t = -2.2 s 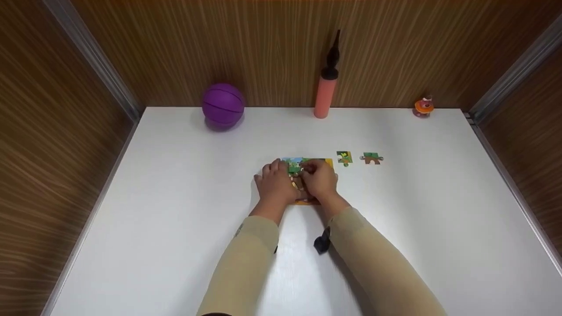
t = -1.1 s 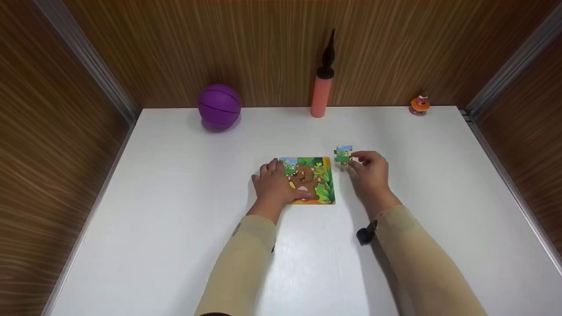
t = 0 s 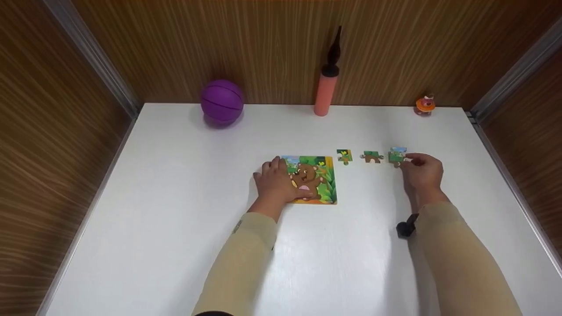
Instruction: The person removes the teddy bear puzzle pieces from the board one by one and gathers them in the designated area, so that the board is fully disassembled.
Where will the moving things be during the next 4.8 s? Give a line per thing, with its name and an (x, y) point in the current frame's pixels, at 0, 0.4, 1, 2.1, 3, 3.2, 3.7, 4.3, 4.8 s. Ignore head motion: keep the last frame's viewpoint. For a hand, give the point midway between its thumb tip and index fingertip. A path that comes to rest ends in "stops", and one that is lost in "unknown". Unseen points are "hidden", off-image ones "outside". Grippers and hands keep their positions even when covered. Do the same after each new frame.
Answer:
left hand: (302, 173) (301, 173) (301, 173) (302, 173) (302, 173) (302, 173) (312, 176) (319, 179) (318, 176)
right hand: (407, 158) (410, 159) (411, 159) (367, 169) (332, 176) stops

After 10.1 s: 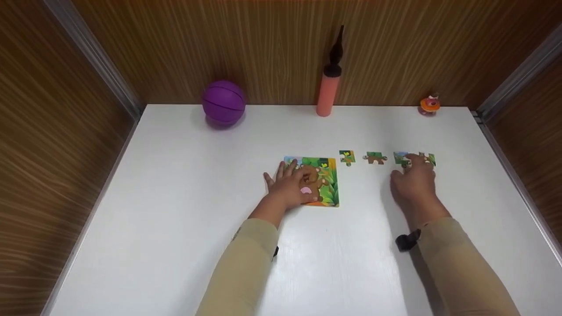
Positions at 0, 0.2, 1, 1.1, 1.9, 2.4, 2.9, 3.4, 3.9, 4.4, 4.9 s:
brown puzzle piece with bear's chest: hidden hidden (308, 180) (308, 180) (309, 179) (308, 178) (309, 176) (311, 177) (335, 173) (349, 180) (351, 180)
left hand: (319, 180) (319, 180) (319, 180) (318, 180) (309, 175) (309, 186) stops
right hand: (407, 161) (381, 163) (321, 178) (318, 178) (321, 176) (322, 178) (323, 177) (323, 177) (347, 172) (360, 178) (361, 179)

